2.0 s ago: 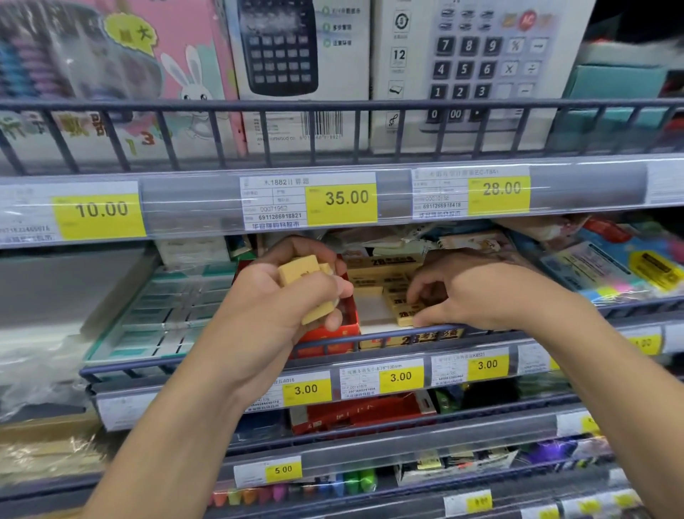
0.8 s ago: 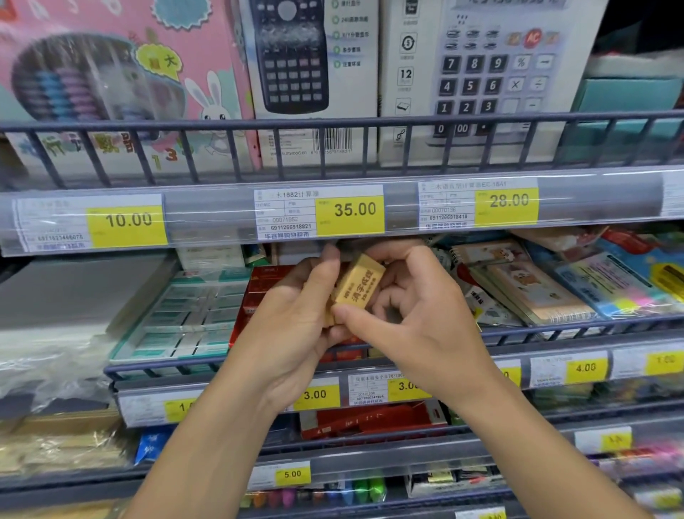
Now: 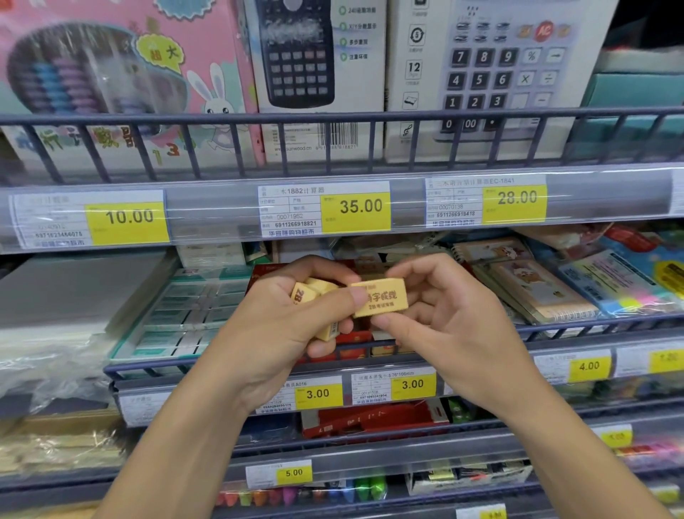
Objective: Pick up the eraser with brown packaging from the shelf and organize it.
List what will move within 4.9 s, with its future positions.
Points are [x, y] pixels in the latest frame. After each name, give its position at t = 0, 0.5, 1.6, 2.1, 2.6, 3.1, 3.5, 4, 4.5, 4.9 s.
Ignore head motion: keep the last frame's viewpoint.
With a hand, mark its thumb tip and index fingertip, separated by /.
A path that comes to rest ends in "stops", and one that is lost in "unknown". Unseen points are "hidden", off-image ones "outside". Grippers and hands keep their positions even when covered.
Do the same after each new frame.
bunch of brown erasers: [314, 303] [317, 303] [302, 301] [312, 306] [297, 305] [313, 309] [320, 306] [325, 296] [313, 296] [312, 292]
brown 2B eraser: hidden hidden hidden hidden [356, 298] [363, 304] [373, 302] [434, 266] [433, 285] [432, 289]
left hand: [365, 301]/[361, 293] [371, 295]/[365, 287] [324, 290]/[327, 281] [348, 284]/[345, 299] [345, 301]/[345, 290] [368, 306]/[358, 293] [372, 313]/[365, 297] [374, 292]/[369, 294] [353, 289]/[351, 286] [351, 287]/[349, 282]
right hand: [377, 321]/[386, 279] [390, 315]/[389, 272] [378, 308]/[378, 291] [338, 334]/[333, 281] [381, 303]/[366, 270] [363, 331]/[372, 277] [375, 326]/[378, 265] [433, 286]/[432, 264] [426, 285]/[426, 273] [431, 292]/[422, 280]

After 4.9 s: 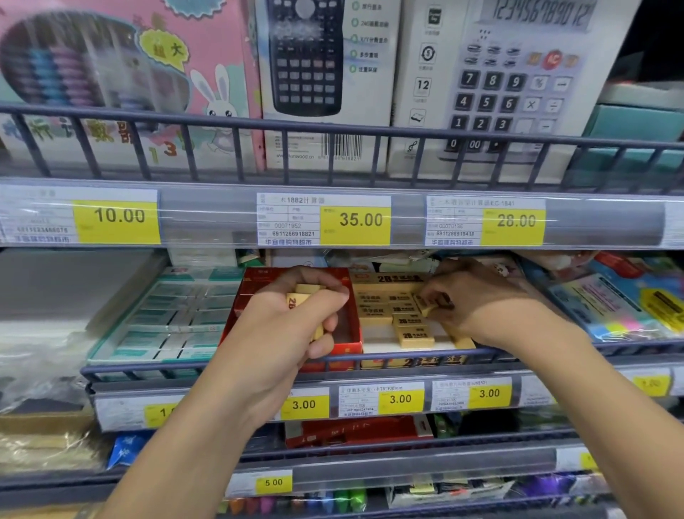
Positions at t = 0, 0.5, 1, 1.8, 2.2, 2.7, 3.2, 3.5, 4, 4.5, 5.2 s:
bunch of brown erasers: [305, 302] [323, 312] [323, 324] [298, 323] [296, 319] [278, 309] [285, 313] [297, 315] [311, 329] [292, 330] [306, 341]
brown 2B eraser: hidden hidden hidden [360, 323] [357, 304] [391, 306] [378, 327] [378, 331] hidden hidden [380, 331]
brown 2B eraser: hidden hidden hidden hidden hidden hidden hidden hidden hidden [348, 317] [442, 309]
left hand: [344, 299]/[343, 294] [345, 285]/[354, 284] [344, 274]/[362, 312] [344, 309]/[354, 306] [334, 308]/[343, 314] [311, 304]/[317, 300] [315, 309]/[318, 291] [329, 307]/[329, 311] [361, 320]/[328, 327] [344, 317]/[351, 313] [325, 320]/[321, 305]
right hand: [423, 305]/[414, 293] [404, 294]/[392, 280] [330, 358]/[333, 296] [344, 356]/[344, 280] [369, 331]/[365, 279] [405, 312]/[395, 299] [390, 333]/[385, 324] [385, 336]/[378, 328] [333, 361]/[318, 304] [358, 346]/[350, 294] [450, 315]/[442, 303]

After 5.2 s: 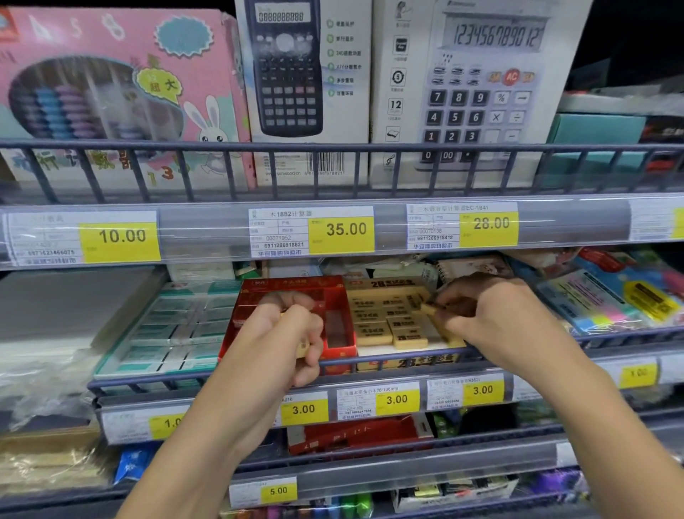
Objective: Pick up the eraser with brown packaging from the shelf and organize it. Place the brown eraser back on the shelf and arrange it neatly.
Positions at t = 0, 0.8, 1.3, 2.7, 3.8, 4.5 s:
bunch of brown erasers: [302, 347] [307, 327] [328, 327] [415, 345] hidden hidden
brown 2B eraser: [433, 310] [435, 328] hidden hidden hidden hidden
left hand: [319, 325]/[315, 311] [327, 322]/[333, 317] [341, 314]/[351, 311] [384, 357]/[385, 357] [314, 393]/[319, 376] outside
right hand: [441, 315]/[433, 305] [428, 324]/[417, 304] [336, 363]/[326, 302] [408, 329]/[414, 332] [407, 393]/[398, 374] outside

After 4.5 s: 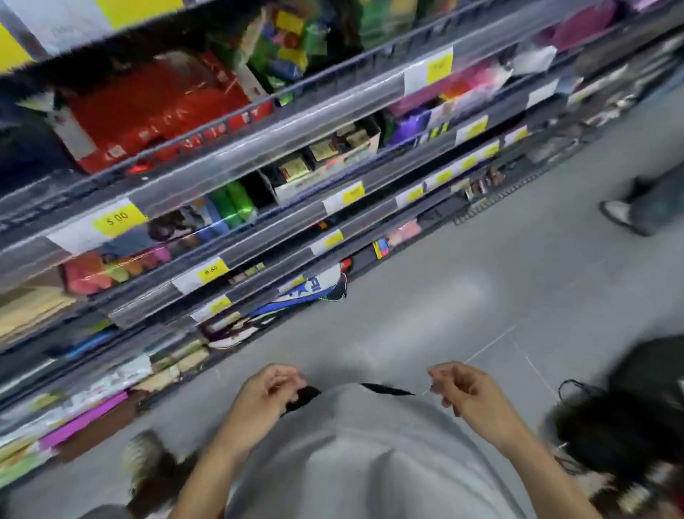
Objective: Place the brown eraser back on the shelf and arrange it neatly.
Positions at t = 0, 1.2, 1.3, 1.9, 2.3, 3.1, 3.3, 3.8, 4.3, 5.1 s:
left hand: [294, 383]/[301, 380] [548, 196]/[553, 196] [563, 179]/[568, 179] [643, 62]/[660, 45] outside outside outside outside outside outside
right hand: [438, 380]/[430, 382] [671, 271]/[664, 265] [681, 254]/[673, 249] outside outside outside outside outside outside outside

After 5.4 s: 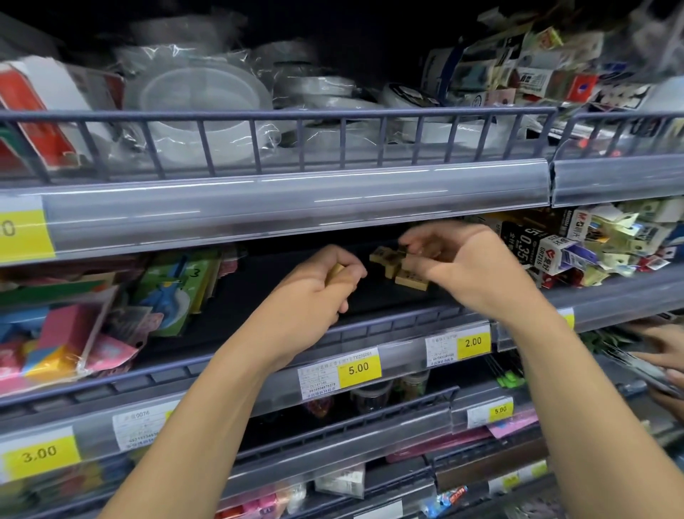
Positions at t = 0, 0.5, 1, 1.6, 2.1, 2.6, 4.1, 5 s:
bunch of brown erasers: [337, 274] [334, 274] [335, 279] [338, 276] [333, 277] [328, 274] [329, 270] [316, 263]
left hand: [357, 267]/[368, 273] [351, 271]/[360, 273] [354, 289]/[357, 272] [366, 282]/[355, 269] [362, 279]/[354, 279] [343, 286]/[351, 270] [357, 275]/[354, 257] [365, 261]/[338, 243]
right hand: [404, 263]/[399, 243] [406, 271]/[409, 254] [407, 275]/[401, 265] [359, 276]/[351, 266] [441, 269]/[437, 260] [421, 270]/[425, 257] [435, 267]/[441, 268] [332, 298]/[325, 249]

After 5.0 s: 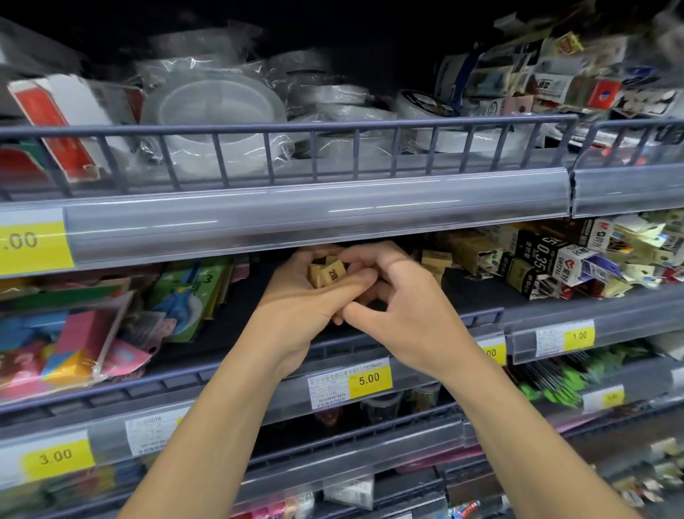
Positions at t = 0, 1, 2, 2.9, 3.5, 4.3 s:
bunch of brown erasers: [327, 273] [329, 276] [286, 486] outside hidden hidden
brown 2B eraser: hidden [415, 291] [388, 487] outside outside outside
left hand: [377, 271]/[350, 251] [348, 298]/[360, 262] outside/[323, 471] outside unknown
right hand: [343, 308]/[337, 258] [420, 302]/[417, 285] [401, 486]/[384, 475] outside outside outside

